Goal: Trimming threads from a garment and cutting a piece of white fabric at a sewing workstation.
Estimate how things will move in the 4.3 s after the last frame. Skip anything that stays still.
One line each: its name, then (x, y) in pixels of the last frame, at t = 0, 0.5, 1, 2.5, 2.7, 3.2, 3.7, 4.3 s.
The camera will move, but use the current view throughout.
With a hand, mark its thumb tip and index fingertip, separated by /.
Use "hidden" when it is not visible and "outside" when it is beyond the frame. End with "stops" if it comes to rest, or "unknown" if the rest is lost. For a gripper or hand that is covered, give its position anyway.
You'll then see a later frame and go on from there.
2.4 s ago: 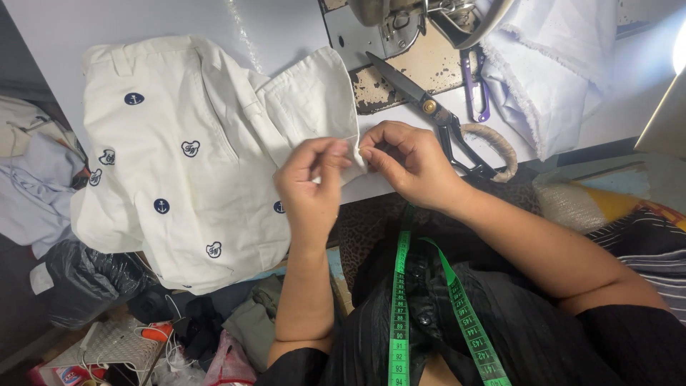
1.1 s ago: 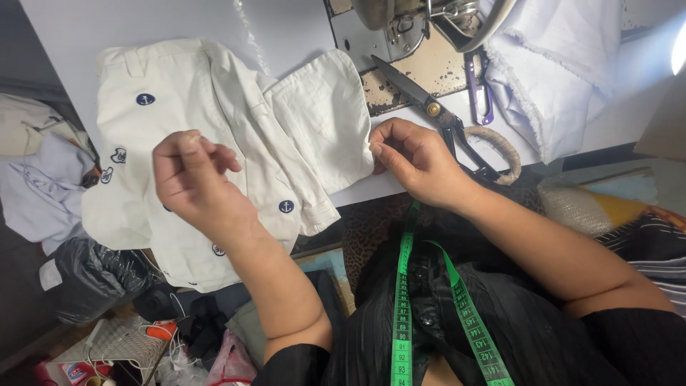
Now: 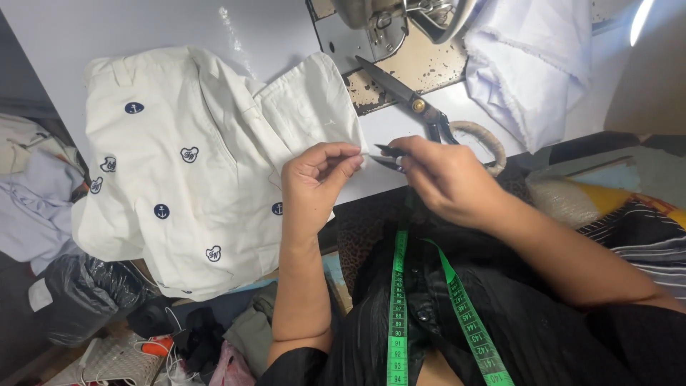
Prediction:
purple thread snips: (394, 160) (387, 157) (385, 156) (386, 149) (383, 148) (385, 145) (383, 183) (381, 183)
left hand: (363, 158)/(358, 153) (361, 152)/(359, 154) (362, 152)/(361, 154) (349, 153)/(348, 153) (358, 153)/(355, 153) (346, 148)/(349, 153) (353, 154)/(353, 154) (352, 156)/(350, 160)
right hand: (409, 161)/(395, 148) (392, 164)/(386, 149) (393, 164)/(387, 149) (366, 156)/(362, 154) (363, 158)/(360, 155) (367, 149)/(366, 149) (382, 160)/(367, 195) (376, 158)/(366, 195)

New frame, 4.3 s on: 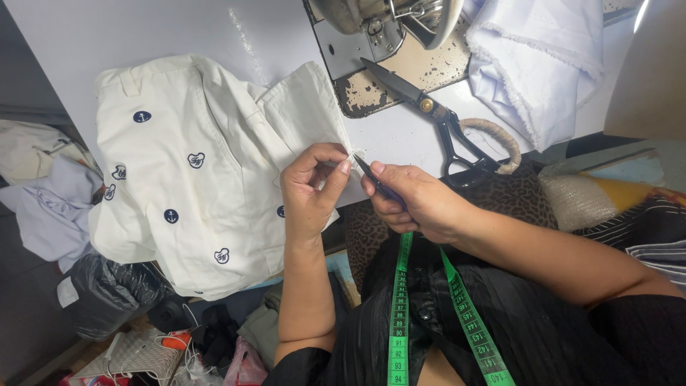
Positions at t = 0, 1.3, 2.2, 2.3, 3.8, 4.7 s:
white shorts with navy anchor embroidery: (214, 173) (208, 179) (209, 181) (212, 180) (208, 187) (207, 191)
purple thread snips: (381, 184) (378, 144) (361, 128) (364, 123) (331, 115) (348, 87)
left hand: (350, 158)/(349, 162) (340, 152)/(333, 142) (332, 140)/(324, 130) (328, 135)/(331, 133) (317, 137)/(317, 159) (312, 107)/(307, 111)
right hand: (375, 159)/(366, 196) (355, 150)/(356, 146) (334, 126)/(340, 125) (344, 123)/(349, 122) (317, 121)/(316, 123) (345, 95)/(336, 74)

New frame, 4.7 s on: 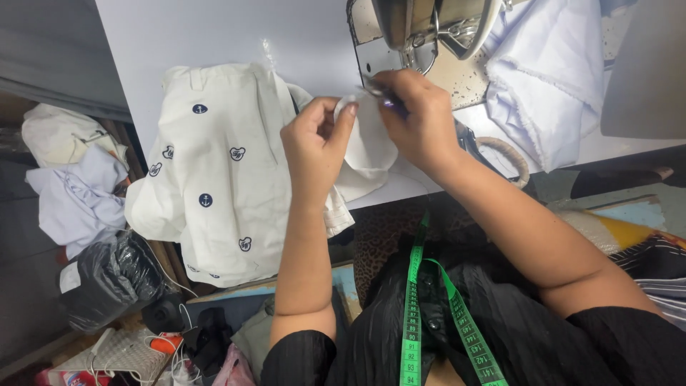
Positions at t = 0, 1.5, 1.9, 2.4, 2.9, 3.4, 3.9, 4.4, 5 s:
white shorts with navy anchor embroidery: (250, 172) (264, 156) stops
purple thread snips: (386, 96) (408, 183) (406, 180) (418, 159) (410, 164) (412, 162) (414, 175) (411, 185) (429, 207)
left hand: (353, 109)/(348, 113) (384, 172)/(386, 170) (369, 150)/(368, 154) (380, 164)/(380, 164) (380, 164)/(383, 164) (381, 164)/(383, 165) (368, 161)/(365, 163) (382, 169)/(383, 167) (405, 157)/(399, 137)
right hand: (382, 104)/(378, 83) (408, 178)/(399, 169) (406, 175)/(402, 171) (413, 175)/(419, 155) (405, 174)/(422, 163) (409, 170)/(428, 163) (411, 171)/(408, 165) (404, 184)/(400, 176) (429, 200)/(422, 186)

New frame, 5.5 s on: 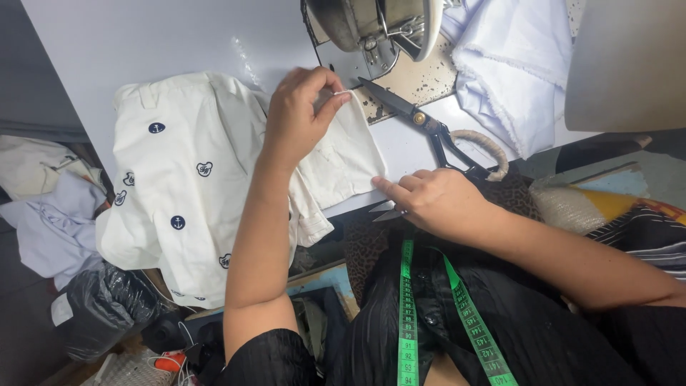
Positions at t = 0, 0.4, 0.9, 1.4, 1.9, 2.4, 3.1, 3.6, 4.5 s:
purple thread snips: (394, 210) (429, 122) (492, 44) (489, 103) (489, 103) (489, 103) (489, 103) hidden hidden
large black tailor's scissors: (430, 125) (430, 125) (430, 125) (430, 125) (430, 125) (430, 125) (430, 125) (451, 158) (524, 45)
piece of white fabric with frayed edges: (511, 73) (511, 73) (538, 13) (532, 48) (532, 48) (532, 48) (478, 90) (452, 110) (364, 239)
left hand: (349, 95)/(338, 95) (343, 94)/(341, 92) (347, 95)/(339, 86) (328, 138)/(318, 109) (338, 173)/(308, 112) (298, 168)/(253, 131) (384, 162)/(383, 127) (444, 92)/(450, 76) (270, 251)/(287, 259)
right hand: (409, 201)/(380, 178) (415, 135)/(419, 103) (493, 54)/(499, 30) (352, 162)/(329, 123) (333, 182)/(329, 121) (483, 101)/(501, 71) (470, 125)/(496, 95) (432, 175)/(452, 151) (408, 191)/(398, 157)

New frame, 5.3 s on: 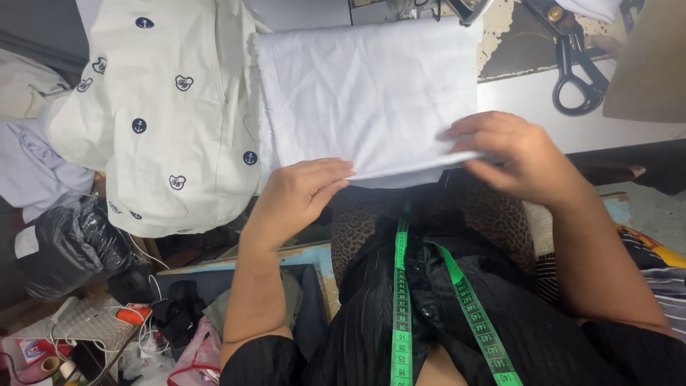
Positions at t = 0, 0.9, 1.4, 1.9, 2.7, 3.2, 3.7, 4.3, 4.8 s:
piece of white fabric with frayed edges: (367, 102) (174, 132) (319, 119) (320, 116) (271, 122) (279, 110) (303, 114) (235, 113) (221, 115)
left hand: (343, 185)/(351, 172) (51, 121)/(74, 96) (151, 121)/(165, 124) (236, 127)/(227, 117) (14, 122)/(17, 133) (414, 171)/(411, 163) (412, 204)/(415, 180) (310, 129)/(308, 98) (379, 164)/(364, 151)
right hand: (463, 163)/(448, 149) (445, 192)/(423, 174) (473, 92)/(481, 58) (476, 129)/(492, 84) (508, 45)/(534, 23) (443, 126)/(440, 142) (442, 199)/(469, 174) (358, 208)/(363, 206) (416, 122)/(418, 116)

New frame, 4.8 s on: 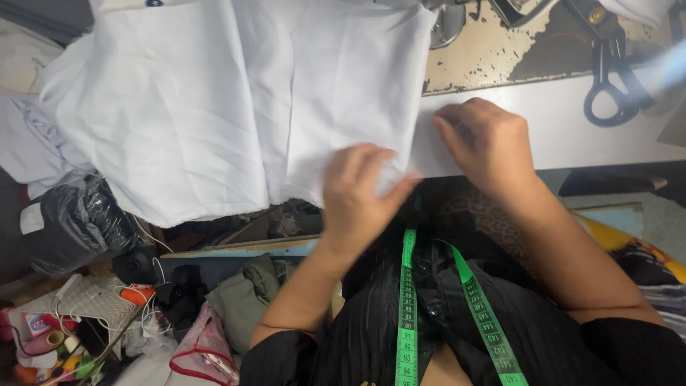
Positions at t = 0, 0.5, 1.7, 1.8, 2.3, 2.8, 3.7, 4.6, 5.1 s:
piece of white fabric with frayed edges: (241, 107) (213, 117) (460, 101) (457, 103) (458, 99) (462, 102) (463, 101) (460, 107) (460, 107)
left hand: (398, 166)/(383, 151) (369, 115)/(383, 47) (370, 49)/(355, 68) (367, 47)/(334, 67) (370, 115)/(335, 71) (356, 139)/(352, 127) (387, 152)/(354, 124) (369, 182)/(370, 158) (372, 173)/(371, 158)
right hand: (439, 123)/(441, 117) (422, 170)/(421, 177) (602, 56)/(639, 38) (578, 55)/(599, 50) (410, 150)/(416, 142) (404, 165)/(408, 158) (428, 125)/(443, 65) (443, 117)/(455, 67) (529, 105)/(534, 87)

